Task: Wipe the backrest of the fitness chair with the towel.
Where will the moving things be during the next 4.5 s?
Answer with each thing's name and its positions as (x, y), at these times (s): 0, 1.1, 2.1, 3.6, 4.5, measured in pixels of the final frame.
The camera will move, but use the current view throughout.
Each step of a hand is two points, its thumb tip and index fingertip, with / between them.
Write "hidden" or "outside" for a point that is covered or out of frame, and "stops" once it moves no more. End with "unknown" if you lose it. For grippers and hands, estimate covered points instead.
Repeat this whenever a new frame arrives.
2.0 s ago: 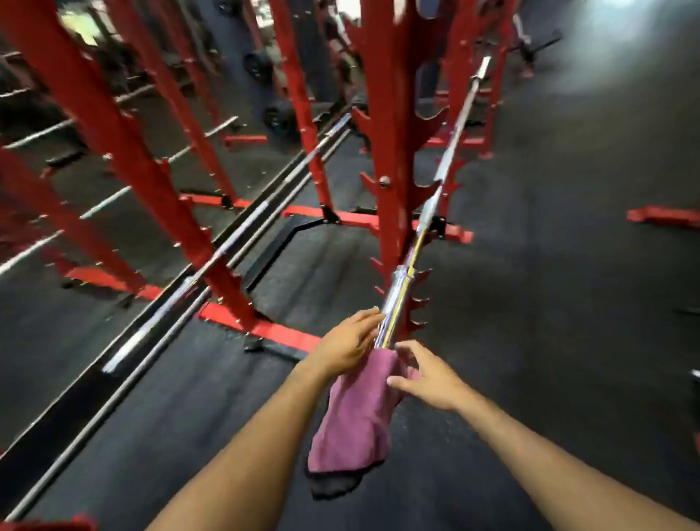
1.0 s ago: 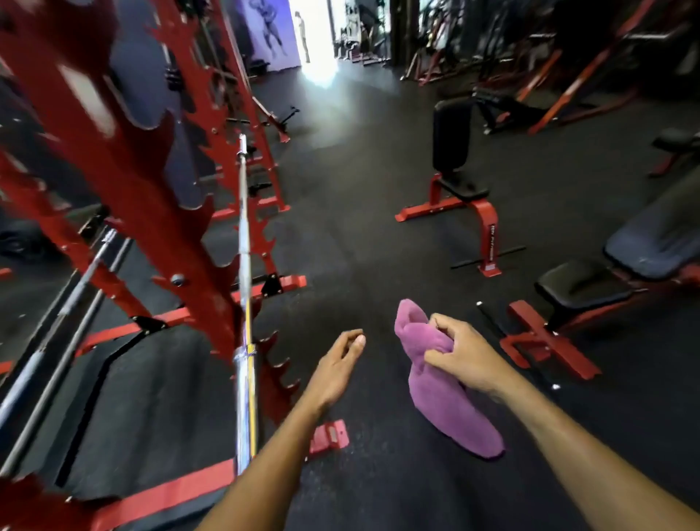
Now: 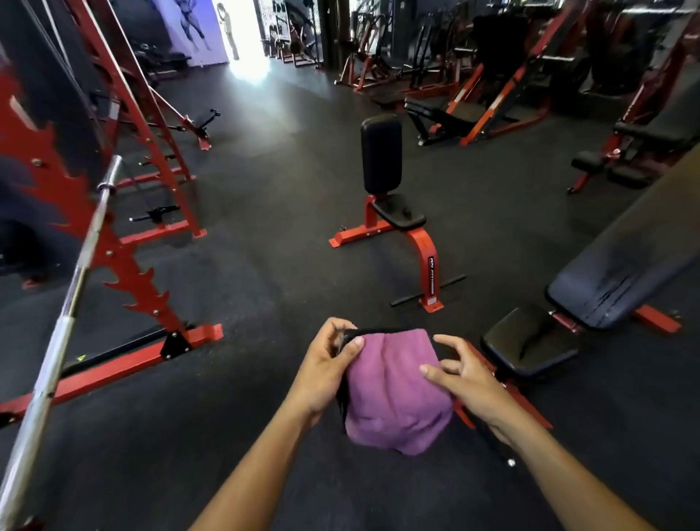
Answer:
pink towel with black edging: (392, 389) (339, 187) (336, 160) (374, 102) (380, 118)
left hand: (363, 343)/(357, 341) (314, 166)/(313, 162) (324, 146)/(329, 150) (362, 130)/(367, 128) (378, 145)/(388, 144)
right hand: (420, 372)/(431, 337) (362, 171)/(358, 164) (341, 148)/(346, 158) (370, 107)/(373, 102) (373, 120)/(382, 117)

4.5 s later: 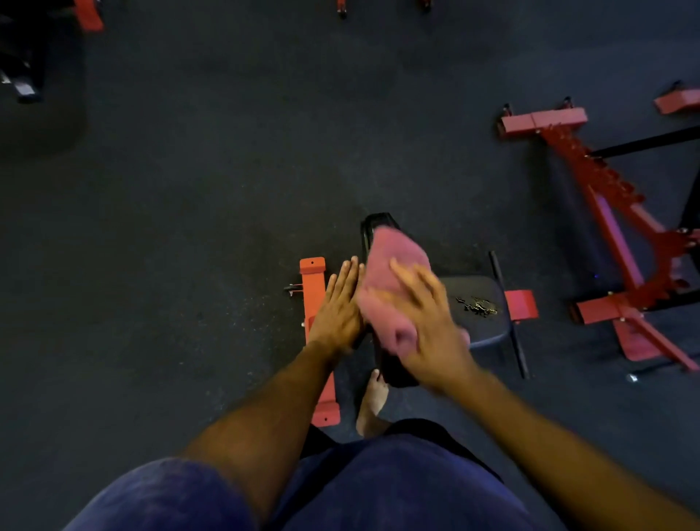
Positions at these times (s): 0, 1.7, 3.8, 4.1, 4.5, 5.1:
pink towel with black edging: (392, 287) (408, 380) hidden hidden hidden (427, 392)
left hand: (371, 308)/(361, 273) (382, 332)/(432, 336) unknown
right hand: (388, 318)/(370, 273) (431, 365)/(418, 354) unknown

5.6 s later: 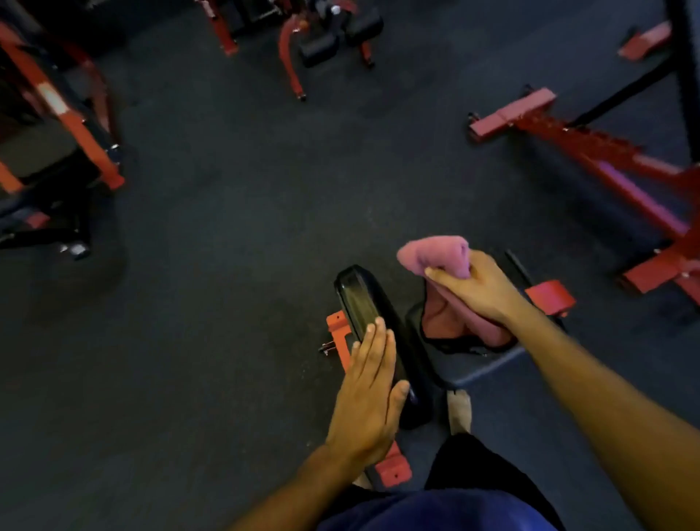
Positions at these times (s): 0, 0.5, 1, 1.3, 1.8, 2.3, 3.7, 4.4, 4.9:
pink towel with black edging: (451, 293) (370, 274) (388, 277) (359, 262) (407, 256) (378, 270) (386, 289) (389, 306) (405, 311)
left hand: (401, 366)/(384, 323) (399, 331)/(369, 298) (401, 321)/(368, 288) (402, 323)/(368, 289) (399, 303)/(364, 280) (391, 293)/(361, 266) (383, 300)/(353, 275) (379, 301)/(351, 278) (378, 304)/(353, 277)
right hand: (418, 270)/(418, 264) (358, 286)/(356, 289) (358, 271)/(359, 275) (337, 259)/(338, 265) (381, 250)/(384, 249) (351, 277)/(351, 281) (366, 285)/(375, 291) (373, 303)/(379, 309) (386, 300)/(391, 304)

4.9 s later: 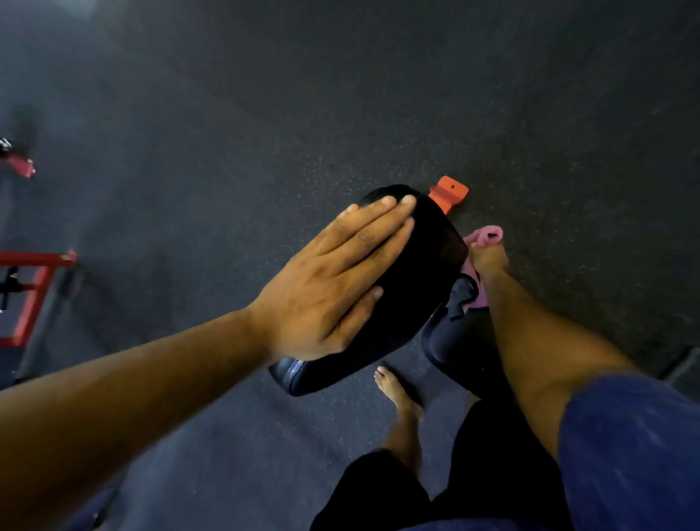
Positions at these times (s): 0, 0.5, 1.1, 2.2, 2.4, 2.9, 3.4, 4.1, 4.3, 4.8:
pink towel with black edging: (477, 272) (465, 284) (463, 294) (414, 376) (324, 442) (401, 309) (413, 301) (420, 406) (361, 373) (361, 373)
left hand: (376, 275)/(394, 214) (373, 273)/(394, 216) (374, 276)/(397, 219) (369, 263)/(388, 209) (363, 256)/(383, 204) (365, 257)/(386, 206) (366, 258)/(386, 206) (354, 323)/(366, 259) (346, 324)/(361, 265) (345, 324)/(362, 268)
right hand: (477, 242)/(477, 250) (464, 282)/(463, 278) (465, 285)/(472, 283) (426, 356)/(430, 351) (329, 413)/(355, 365) (380, 317)/(417, 284) (405, 298)/(438, 264) (420, 383)/(433, 372) (376, 344)/(398, 327) (369, 356)/(389, 333)

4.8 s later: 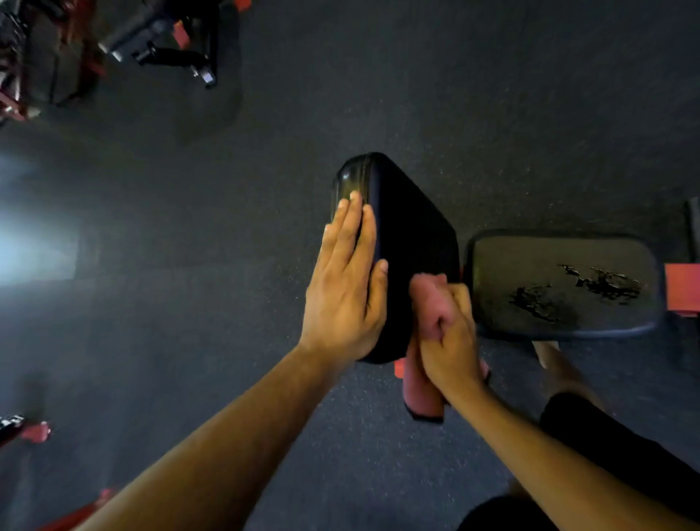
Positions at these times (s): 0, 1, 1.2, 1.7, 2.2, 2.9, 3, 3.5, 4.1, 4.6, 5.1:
pink towel with black edging: (427, 339) (434, 211) (450, 248) (455, 245) (466, 259) (457, 276) (459, 246) (452, 283) (472, 306) (471, 321) (564, 361)
left hand: (377, 257)/(363, 208) (385, 265)/(371, 211) (382, 264)/(366, 212) (384, 268)/(370, 212) (382, 270)/(376, 216) (394, 286)/(400, 238) (396, 286)/(403, 236) (391, 284)/(399, 233) (392, 283)/(399, 237) (388, 289)/(405, 242) (401, 289)/(405, 247)
right hand: (423, 321)/(425, 289) (423, 199)/(428, 193) (445, 236)/(460, 233) (450, 230)/(456, 228) (460, 237)/(465, 233) (454, 261)/(461, 256) (457, 230)/(462, 229) (451, 265)/(456, 252) (459, 266)/(454, 267) (458, 278)/(462, 285) (547, 340)/(541, 316)

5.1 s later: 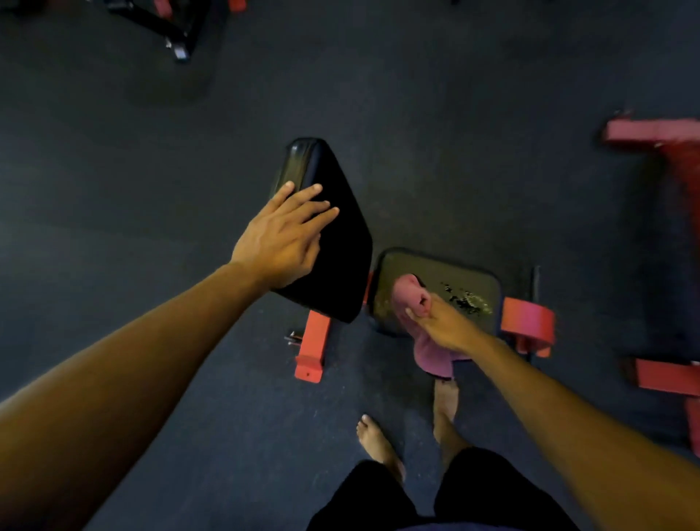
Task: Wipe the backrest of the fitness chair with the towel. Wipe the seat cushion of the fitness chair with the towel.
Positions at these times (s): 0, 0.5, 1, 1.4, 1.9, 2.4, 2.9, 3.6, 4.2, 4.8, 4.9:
pink towel with black edging: (423, 326) (585, 374) (652, 376) (626, 294) (509, 269) (422, 253) (491, 266) (464, 256) (417, 248) (542, 288) (547, 302)
left hand: (318, 235)/(328, 209) (406, 362)/(388, 322) (478, 390)/(436, 362) (477, 338)/(445, 322) (428, 286)/(403, 284) (429, 287)/(403, 284) (429, 287)/(403, 284) (429, 287)/(403, 284) (428, 288)/(403, 284) (428, 289)/(404, 282) (447, 292)/(432, 273)
right hand: (415, 307)/(416, 295) (596, 345)/(584, 344) (649, 337)/(641, 335) (615, 265)/(598, 260) (499, 260)/(491, 265) (404, 245)/(399, 238) (473, 260)/(468, 262) (450, 254)/(444, 252) (407, 245)/(394, 241) (514, 275)/(509, 270) (522, 284)/(524, 275)

